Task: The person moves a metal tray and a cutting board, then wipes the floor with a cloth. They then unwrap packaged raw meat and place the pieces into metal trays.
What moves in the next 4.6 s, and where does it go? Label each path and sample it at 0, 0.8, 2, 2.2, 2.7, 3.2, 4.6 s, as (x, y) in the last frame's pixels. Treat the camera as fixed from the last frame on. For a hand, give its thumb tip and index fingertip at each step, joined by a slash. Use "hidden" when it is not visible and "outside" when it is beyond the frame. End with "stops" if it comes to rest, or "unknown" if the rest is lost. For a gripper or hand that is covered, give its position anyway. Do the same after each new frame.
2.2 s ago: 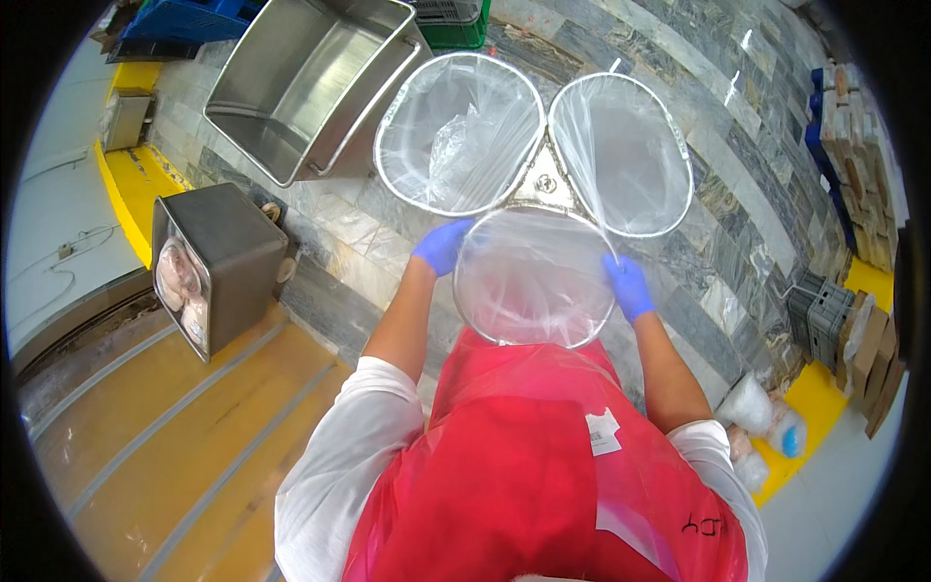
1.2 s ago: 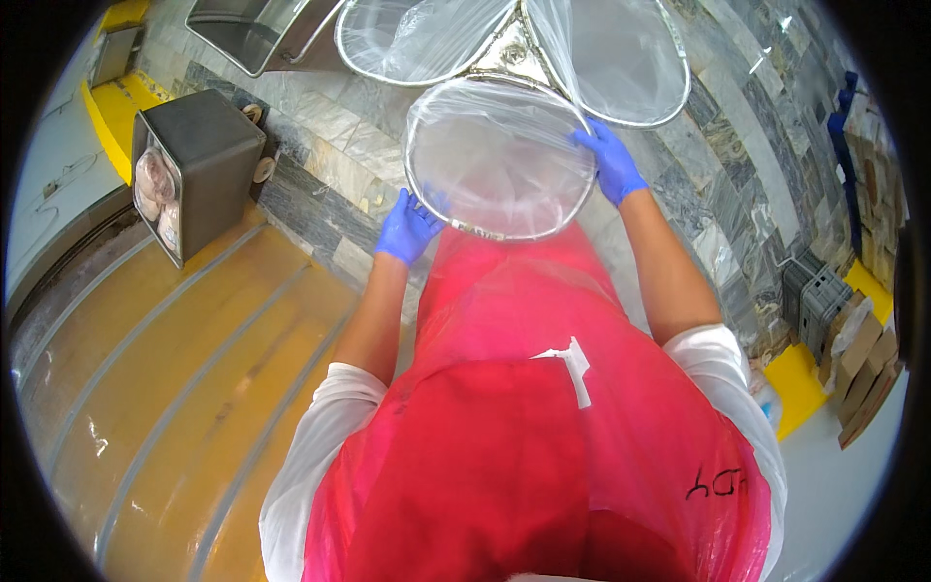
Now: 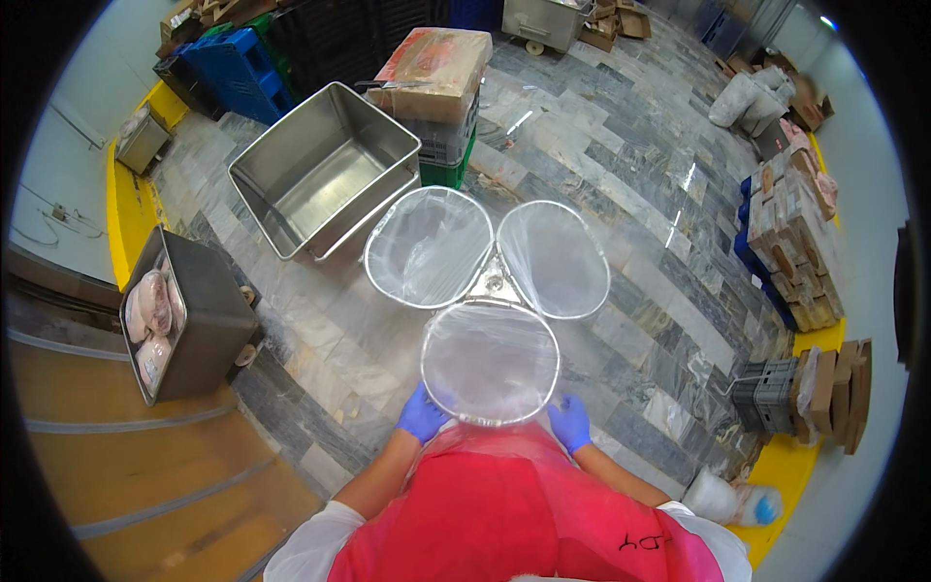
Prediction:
three-ring metal bag stand: (495, 284) (495, 284) (492, 289) (491, 292) (530, 295) (531, 279) hidden
clear plastic bag liner: (490, 364) (489, 375) (493, 359) (494, 358) (511, 336) (519, 330) hidden
left hand: (441, 386)/(449, 379) (485, 385)/(475, 385) (366, 414)/(361, 405) (312, 454)/(315, 459) (301, 509)/(308, 515) (282, 400)/(288, 407) (300, 276)/(296, 296)
right hand: (552, 402)/(560, 394) (507, 378)/(508, 368) (526, 416)/(528, 405) (526, 413)/(530, 405) (503, 394)/(518, 391) (488, 402)/(510, 385) (458, 196)/(456, 211)

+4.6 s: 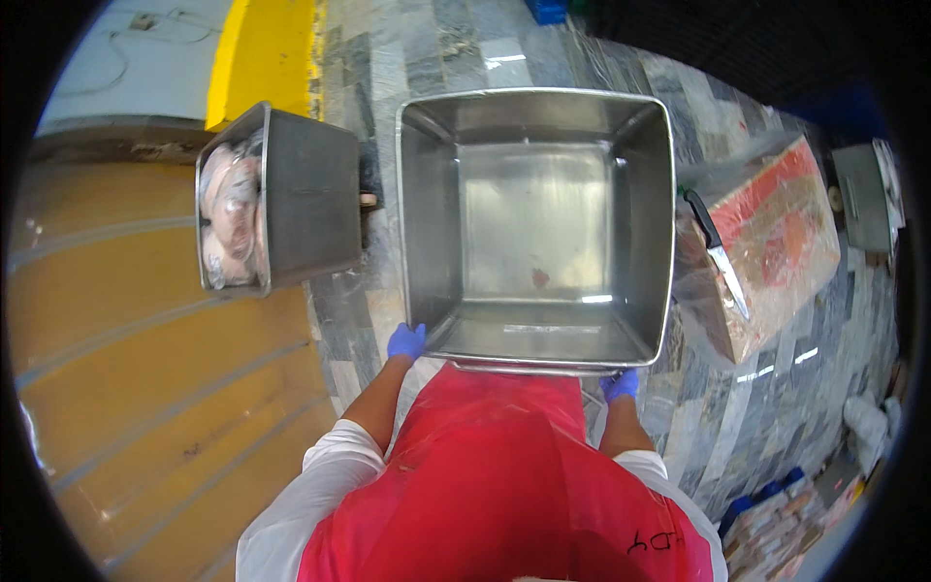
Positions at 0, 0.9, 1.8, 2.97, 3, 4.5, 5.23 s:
empty wheeled steel bin: (535, 230) (486, 189) (383, 109) (378, 86) (377, 84) (469, 74) (454, 20)
left hand: (423, 325)/(407, 331) (380, 235)/(365, 235) (390, 199)/(384, 188) (377, 212)/(367, 199) (376, 212)/(367, 198) (425, 24)/(411, 33) (427, 37)/(410, 45)
right hand: (632, 358)/(619, 354) (604, 325)/(593, 325) (549, 199)/(533, 199) (535, 206)/(518, 212) (536, 206)/(521, 212) (572, 2)/(567, 4) (543, 29)/(550, 35)

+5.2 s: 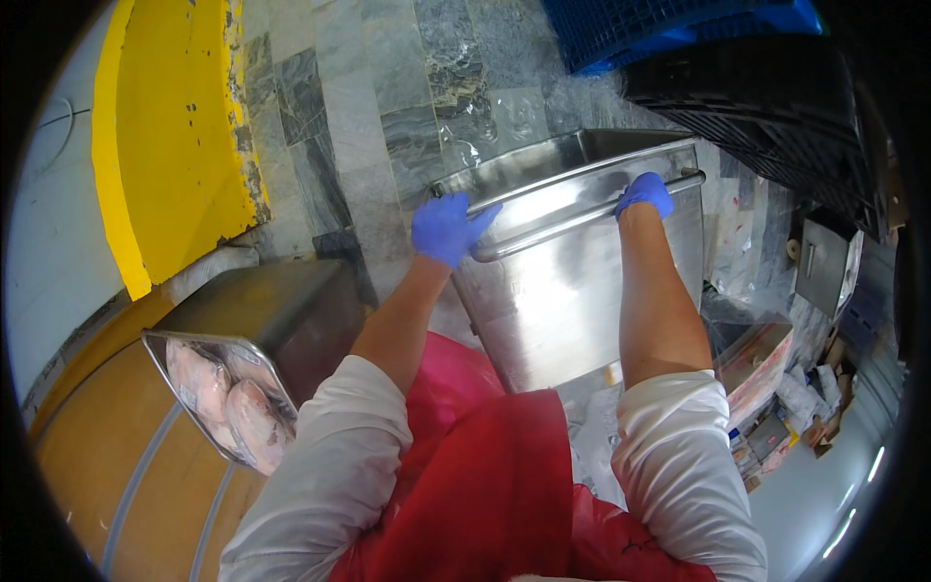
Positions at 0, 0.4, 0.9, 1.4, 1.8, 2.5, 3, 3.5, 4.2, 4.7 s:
empty wheeled steel bin: (575, 255) (572, 253) (570, 252) (583, 252) (605, 263) (596, 270) (582, 244) (587, 201) (593, 190) (599, 216)
left hand: (496, 212)/(461, 213) (495, 215)/(460, 215) (493, 214)/(457, 217) (566, 226)/(551, 214) (547, 198)/(525, 184) (551, 189)/(513, 172) (548, 197)/(529, 184) (492, 76)/(479, 68) (473, 52)/(461, 45) (491, 77)/(477, 66)
right hand: (633, 190)/(634, 197) (636, 185)/(634, 187) (638, 182)/(629, 184) (637, 174)/(630, 181) (618, 158)/(611, 172) (586, 376)/(599, 362) (592, 364)/(598, 353) (617, 354)/(629, 344) (617, 336)/(630, 327) (608, 349)/(621, 344)

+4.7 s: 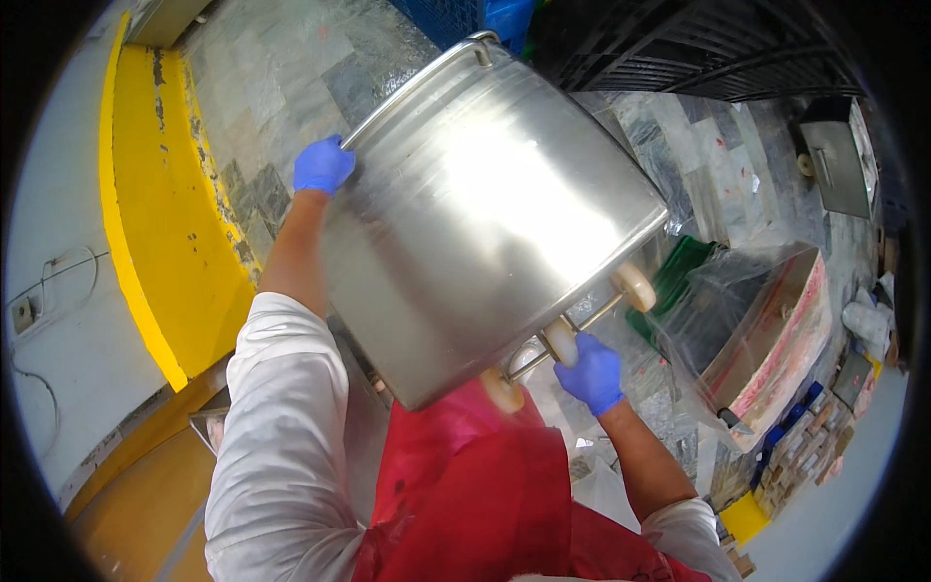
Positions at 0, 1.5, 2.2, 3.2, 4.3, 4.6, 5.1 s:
empty wheeled steel bin: (487, 226) (474, 285) (486, 263) (510, 332) (499, 305) (538, 339) (538, 339)
crate stack topped with plastic-covered cardboard box: (756, 335) (756, 335) (756, 335) (756, 335) (756, 335) (759, 360) (759, 358)
black-handled knife: (732, 420) (732, 420) (732, 420) (732, 420) (732, 420) (732, 420) (754, 442)
left hand: (347, 150)/(341, 145) (366, 162)/(358, 159) (378, 176)/(376, 168) (431, 312)/(431, 301) (458, 411)/(437, 408) (634, 395)/(640, 368) (722, 405)/(732, 390)
right hand: (561, 359)/(575, 350) (556, 330)/(587, 298) (524, 161)/(519, 118) (594, 303)/(607, 291) (694, 430)/(690, 430) (741, 434)/(741, 445) (742, 439)/(743, 430)

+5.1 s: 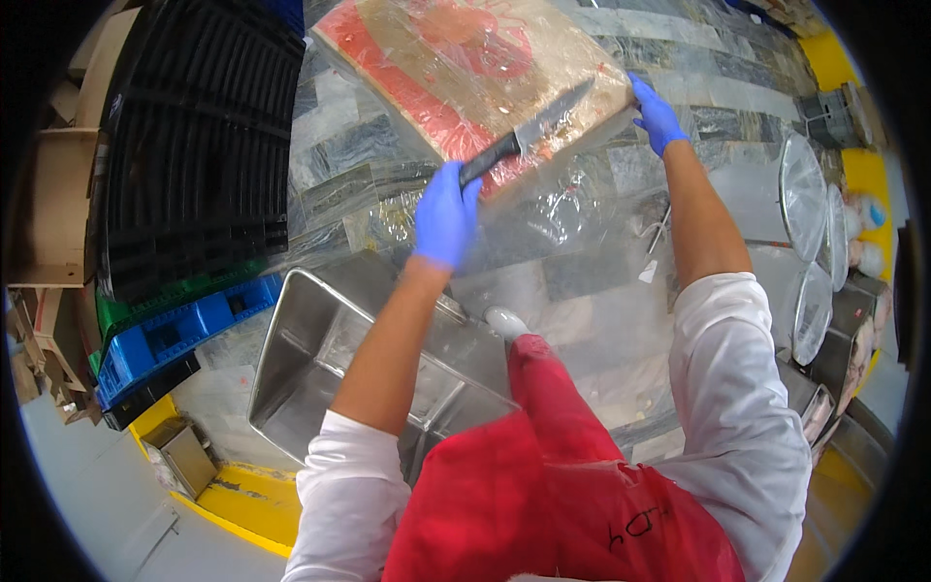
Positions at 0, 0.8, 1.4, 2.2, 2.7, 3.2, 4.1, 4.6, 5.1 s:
crate stack topped with plastic-covered cardboard box: (473, 80) (500, 126) (581, 226) (580, 151) (545, 130) (516, 140) (513, 103) (501, 107) (521, 150)
black-handled knife: (519, 140) (521, 93) stops
left hand: (480, 186)/(460, 169) (472, 191)/(458, 179) (601, 346)/(561, 326) (581, 268)/(545, 255) (509, 212)/(495, 214) (468, 189)/(462, 199) (483, 175)/(464, 187) (490, 185)/(468, 191) (521, 267)/(496, 256)
right hand: (634, 87)/(630, 77) (649, 160)/(647, 156) (720, 271)/(713, 275) (718, 217)/(713, 219) (672, 152)/(675, 153) (634, 123)/(647, 120) (640, 111)/(645, 117) (653, 124)/(648, 130) (682, 215)/(676, 211)

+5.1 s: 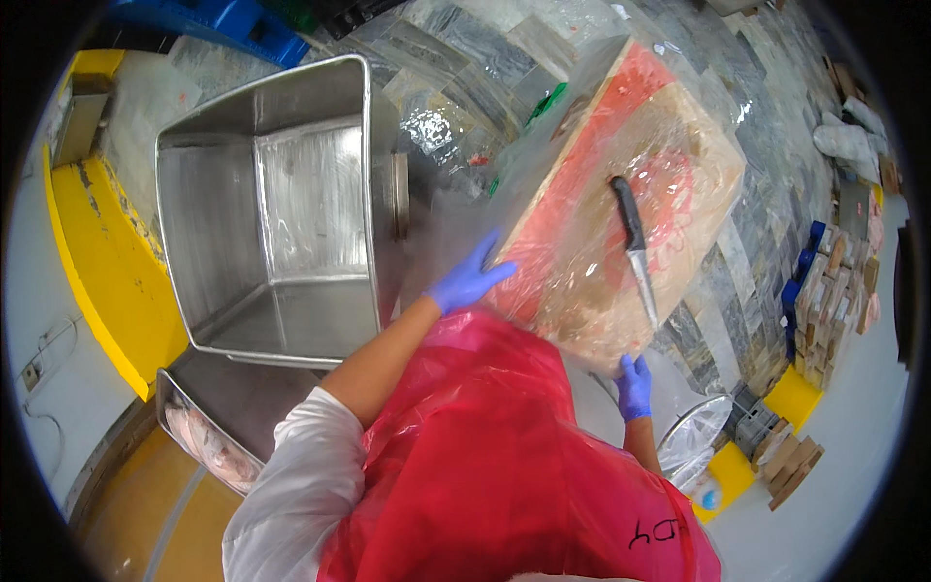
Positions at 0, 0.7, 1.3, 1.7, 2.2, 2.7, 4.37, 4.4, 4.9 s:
crate stack topped with plastic-covered cardboard box: (618, 211) (638, 161) (637, 179) (623, 183) (620, 145) (609, 128) (640, 136) (642, 135) (646, 128)
small pink meat scrap: hidden hidden hidden hidden (589, 267) (589, 267) (570, 226) (569, 226) (620, 198)
left hand: (512, 266)/(495, 235) (551, 190)/(526, 178) (560, 156)/(524, 143) (541, 124)/(510, 113) (480, 83)/(444, 83) (439, 75)/(414, 87) (695, 127)/(701, 90) (697, 131)/(702, 94) (696, 135)/(695, 94)
right hand: (626, 357)/(623, 349) (666, 293)/(660, 291) (665, 281)/(657, 280) (638, 270)/(643, 270) (579, 262)/(617, 263) (581, 269)/(620, 261) (567, 234)/(569, 236) (567, 230)/(569, 234) (616, 199)/(617, 200)

